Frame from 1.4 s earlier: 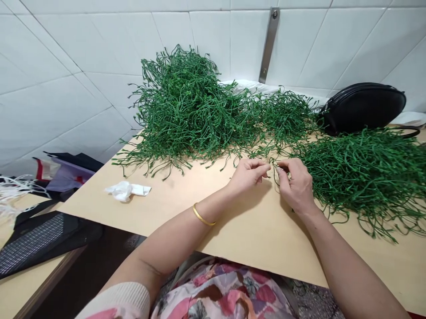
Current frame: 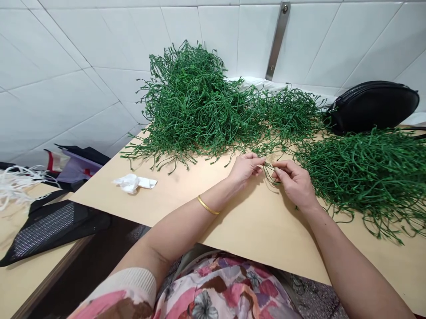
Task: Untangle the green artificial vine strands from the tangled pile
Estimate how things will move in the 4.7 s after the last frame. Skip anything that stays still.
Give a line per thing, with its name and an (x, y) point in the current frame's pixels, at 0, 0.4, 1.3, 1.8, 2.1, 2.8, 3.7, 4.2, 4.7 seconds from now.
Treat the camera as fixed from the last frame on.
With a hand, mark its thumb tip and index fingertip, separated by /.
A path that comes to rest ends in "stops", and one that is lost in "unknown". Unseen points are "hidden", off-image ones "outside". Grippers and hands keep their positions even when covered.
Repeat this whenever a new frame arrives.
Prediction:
green artificial vine strand: (269, 172) (267, 170) (269, 177) (269, 180) (267, 172) (271, 176) (271, 176) (273, 175) (276, 186)
left hand: (268, 159)/(258, 163) (267, 159)/(257, 163) (272, 168)/(270, 172) (273, 169)/(267, 168) (270, 169)/(266, 168) (273, 168)/(268, 172) (272, 164)/(266, 169) (267, 160)/(265, 160) (275, 168)/(273, 170)
right hand: (276, 170)/(272, 167) (274, 170)/(271, 167) (272, 174)/(274, 177) (268, 178)/(272, 174) (268, 172)/(267, 175) (273, 176)/(275, 181) (273, 174)/(277, 183) (270, 173)/(270, 181) (265, 188)/(270, 199)

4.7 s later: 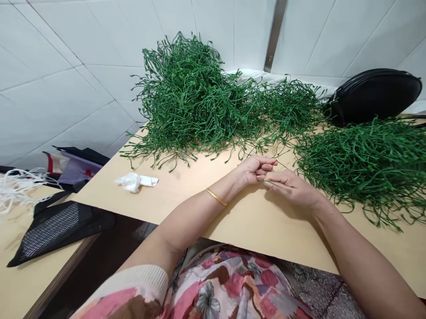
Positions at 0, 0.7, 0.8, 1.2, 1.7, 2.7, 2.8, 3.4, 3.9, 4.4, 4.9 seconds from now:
green artificial vine strand: (277, 180) (289, 158) (288, 159) (282, 161) (280, 160) (273, 167) (273, 168) (270, 168) (268, 168) (270, 168) (273, 171)
left hand: (276, 162)/(274, 163) (272, 161)/(268, 166) (272, 161)/(268, 167) (275, 161)/(276, 160) (271, 160)/(270, 160) (268, 164)/(265, 164) (268, 164)/(265, 164) (269, 160)/(265, 163) (267, 164)/(268, 167) (268, 166)/(267, 171) (268, 172)/(266, 173)
right hand: (267, 182)/(271, 192) (303, 154)/(300, 160) (300, 156)/(295, 159) (288, 160)/(280, 156) (286, 160)/(279, 157) (275, 166)/(267, 165) (275, 165)/(266, 164) (273, 166)/(266, 162) (270, 169)/(266, 166) (270, 170)/(272, 173) (270, 172)/(270, 176)

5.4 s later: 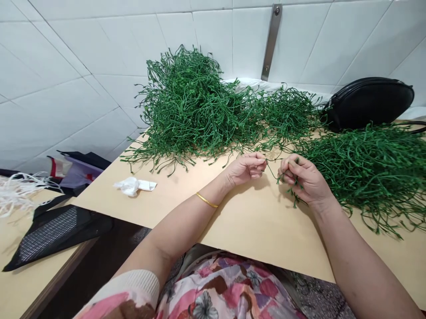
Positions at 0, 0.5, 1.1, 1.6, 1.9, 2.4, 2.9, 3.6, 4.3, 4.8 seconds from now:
green artificial vine strand: (276, 173) (267, 173) hidden hidden hidden hidden hidden hidden hidden hidden
tangled green vine sprig with long stem: hidden hidden hidden hidden hidden (271, 145) (255, 168) (253, 170) (260, 175) (260, 172)
left hand: (266, 163)/(261, 163) (269, 172)/(265, 172) (271, 175)/(270, 178) (270, 167)/(270, 168) (299, 192)/(295, 189) (266, 147)/(266, 148) (257, 146)/(245, 150) (255, 153)/(251, 158) (262, 164)/(258, 164) (265, 167)/(257, 167)
right hand: (289, 162)/(289, 170) (268, 169)/(263, 168) (357, 117)/(352, 118) (334, 152)/(342, 146) (332, 143)/(332, 140) (282, 162)/(280, 162) (278, 161)/(275, 164) (281, 156)/(277, 157) (275, 162)/(274, 166) (277, 161)/(270, 163)

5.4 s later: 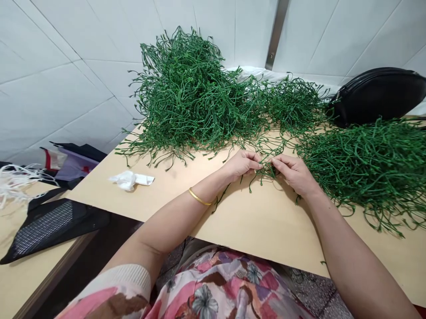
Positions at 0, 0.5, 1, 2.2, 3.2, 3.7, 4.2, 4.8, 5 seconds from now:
tangled green vine sprig with long stem: (264, 169) (261, 174) (255, 178) (266, 174) (252, 185) (265, 167) (259, 169) (259, 175) (258, 176)
left hand: (265, 167)/(258, 165) (268, 164)/(263, 165) (267, 171)/(259, 170) (267, 162)/(265, 163) (262, 177)/(263, 177) (261, 153)/(263, 152) (264, 160)/(264, 156) (266, 162)/(264, 161) (266, 161)/(263, 161)
right hand: (271, 161)/(269, 168) (270, 162)/(272, 171) (285, 166)/(287, 177) (266, 160)/(271, 164) (274, 188)/(275, 195) unknown

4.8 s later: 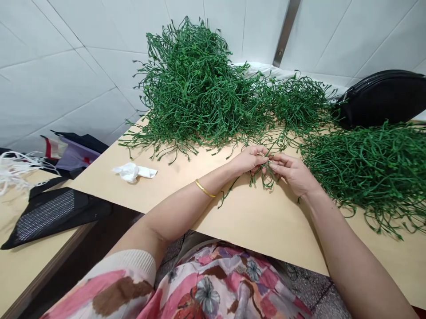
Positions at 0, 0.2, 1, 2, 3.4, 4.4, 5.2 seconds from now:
tangled green vine sprig with long stem: (262, 173) (261, 174) (257, 166) (256, 167) (255, 166) (262, 173) (260, 171)
small green vine scrap: (338, 272) (338, 272) (338, 272) (333, 248) hidden hidden hidden
left hand: (270, 160)/(269, 158) (271, 158)/(267, 159) (268, 150)/(263, 151) (264, 157)/(266, 149) (264, 161)/(269, 152) (265, 170)/(269, 159) (262, 167)/(263, 162)
right hand: (268, 166)/(266, 160) (270, 167)/(267, 164) (309, 116)/(308, 106) (339, 255)/(345, 252) (320, 205)/(311, 209) (268, 166)/(265, 166) (269, 168)/(264, 166)

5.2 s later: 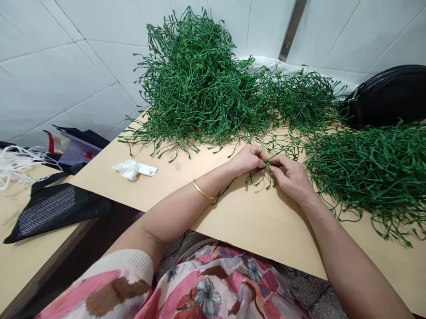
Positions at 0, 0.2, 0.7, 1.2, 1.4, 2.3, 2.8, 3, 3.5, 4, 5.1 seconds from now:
tangled green vine sprig with long stem: (263, 171) (263, 172) (264, 172) (268, 173) (270, 173) (276, 172) (280, 173) (280, 167) (271, 165) (270, 168) (267, 170)
left hand: (264, 167)/(266, 162) (266, 167)/(266, 163) (267, 167)/(266, 166) (271, 168)/(266, 168) (275, 166)/(266, 165) (281, 168)/(267, 166) (284, 172)/(276, 169) (286, 160)/(268, 160) (278, 164)/(266, 165) (277, 157)/(265, 161) (269, 159)/(268, 161)
right hand: (272, 168)/(267, 166) (272, 169)/(266, 166) (270, 165)/(271, 165) (272, 160)/(275, 168) (274, 157)/(279, 167) (279, 159)/(286, 169) (324, 153)/(321, 168) (319, 142)/(313, 154) (275, 161)/(273, 167) (274, 162)/(275, 170) (269, 170)/(272, 179)

